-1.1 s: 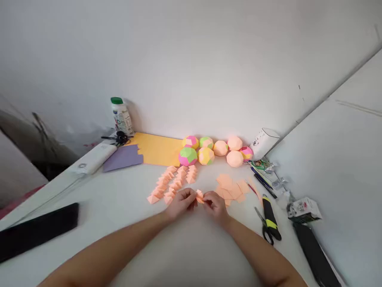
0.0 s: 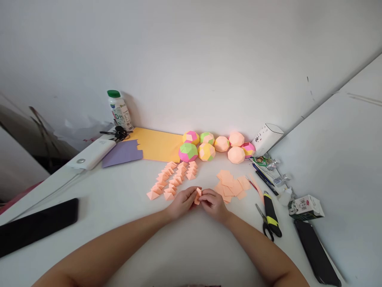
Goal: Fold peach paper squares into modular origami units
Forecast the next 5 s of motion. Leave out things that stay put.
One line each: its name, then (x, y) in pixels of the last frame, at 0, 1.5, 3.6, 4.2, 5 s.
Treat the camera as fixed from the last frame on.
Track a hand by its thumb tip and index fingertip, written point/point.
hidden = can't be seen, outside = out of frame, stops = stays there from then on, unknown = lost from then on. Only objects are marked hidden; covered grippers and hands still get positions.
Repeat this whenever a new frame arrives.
left hand: (198, 191)/(203, 192) (192, 199)/(203, 190) (201, 200)/(205, 194) (200, 201)/(205, 193) (201, 198)/(197, 204)

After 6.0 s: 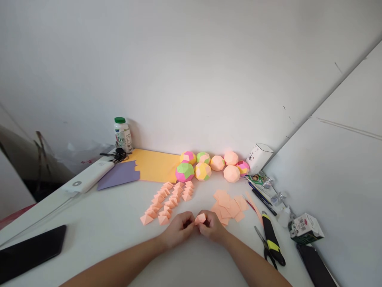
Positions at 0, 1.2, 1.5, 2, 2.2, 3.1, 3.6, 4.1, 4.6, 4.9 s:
left hand: (196, 224)/(190, 228) (195, 222)/(188, 224) (193, 222)/(188, 225) (199, 219)/(192, 223) (196, 214)/(191, 221) (198, 215)/(191, 225) (196, 215)/(192, 224) (196, 215)/(192, 221) stops
right hand: (200, 227)/(199, 226) (201, 226)/(199, 225) (201, 225)/(199, 217) (199, 217)/(198, 227) (197, 222)/(202, 231) (195, 225)/(198, 224) (198, 222)/(198, 222) (197, 222)/(196, 222) (197, 219)/(200, 219) (197, 217)/(198, 216)

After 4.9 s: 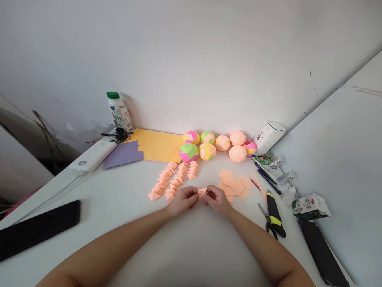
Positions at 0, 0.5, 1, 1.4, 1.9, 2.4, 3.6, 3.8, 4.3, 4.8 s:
right hand: (203, 195)/(204, 194) (203, 195)/(207, 202) (206, 194)/(203, 201) (204, 196)/(208, 201) (204, 197)/(209, 202) (205, 196)/(209, 201) (203, 199)/(205, 202) (204, 198)/(205, 203) (204, 201)/(206, 207) (204, 202)/(201, 199)

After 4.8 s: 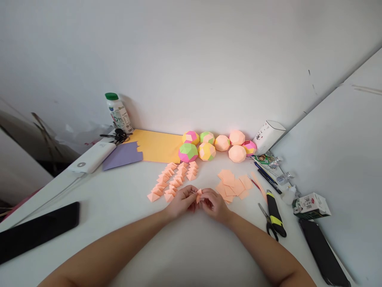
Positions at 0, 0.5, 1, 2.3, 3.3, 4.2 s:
left hand: (200, 192)/(197, 196) (201, 194)/(199, 201) (204, 198)/(202, 203) (199, 189)/(196, 196) (200, 194)/(198, 196) (198, 190)/(198, 202)

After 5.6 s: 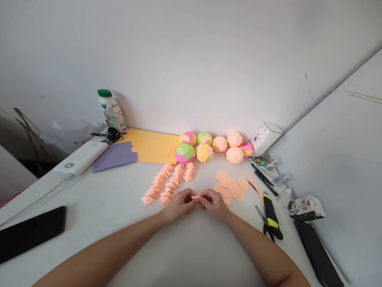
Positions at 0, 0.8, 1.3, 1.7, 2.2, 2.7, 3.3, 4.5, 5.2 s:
folded peach origami unit: (195, 198) (198, 196) (198, 195) (198, 192) (198, 189) (188, 181) stops
left hand: (201, 199)/(195, 202) (197, 194)/(194, 195) (195, 192)/(194, 195) (193, 190)/(193, 191) (205, 254)/(213, 210) (195, 268)/(209, 213) (193, 267)/(206, 209) (205, 274)/(209, 219) (205, 271)/(207, 217)
right hand: (200, 198)/(201, 200) (201, 198)/(200, 198) (202, 195)/(200, 198) (204, 192)/(202, 196) (203, 189)/(203, 191) (192, 180)/(190, 183) (185, 193)/(181, 192) (184, 204)/(180, 209) (186, 202)/(186, 211)

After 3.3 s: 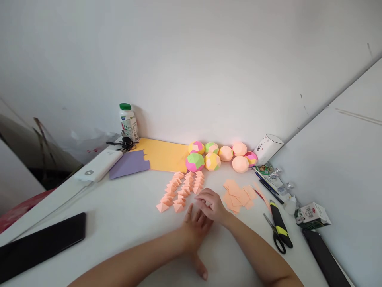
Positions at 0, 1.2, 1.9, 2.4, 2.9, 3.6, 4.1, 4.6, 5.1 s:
peach paper square: hidden hidden hidden hidden hidden hidden (235, 201) (211, 206) (211, 210)
left hand: (210, 275)/(217, 216) (221, 283)/(220, 227) (222, 279)/(218, 225) (222, 279)/(218, 224) (222, 261)/(219, 219) (217, 251)/(222, 218) (217, 234)/(223, 225) (214, 204)/(215, 214) (213, 201)/(209, 213)
right hand: (200, 200)/(195, 199) (199, 211)/(194, 216) (199, 210)/(200, 218) (200, 210)/(200, 220) (205, 204)/(204, 209) (231, 192)/(229, 190) (235, 189)/(232, 192) (217, 206)/(218, 216) (218, 219)/(214, 207)

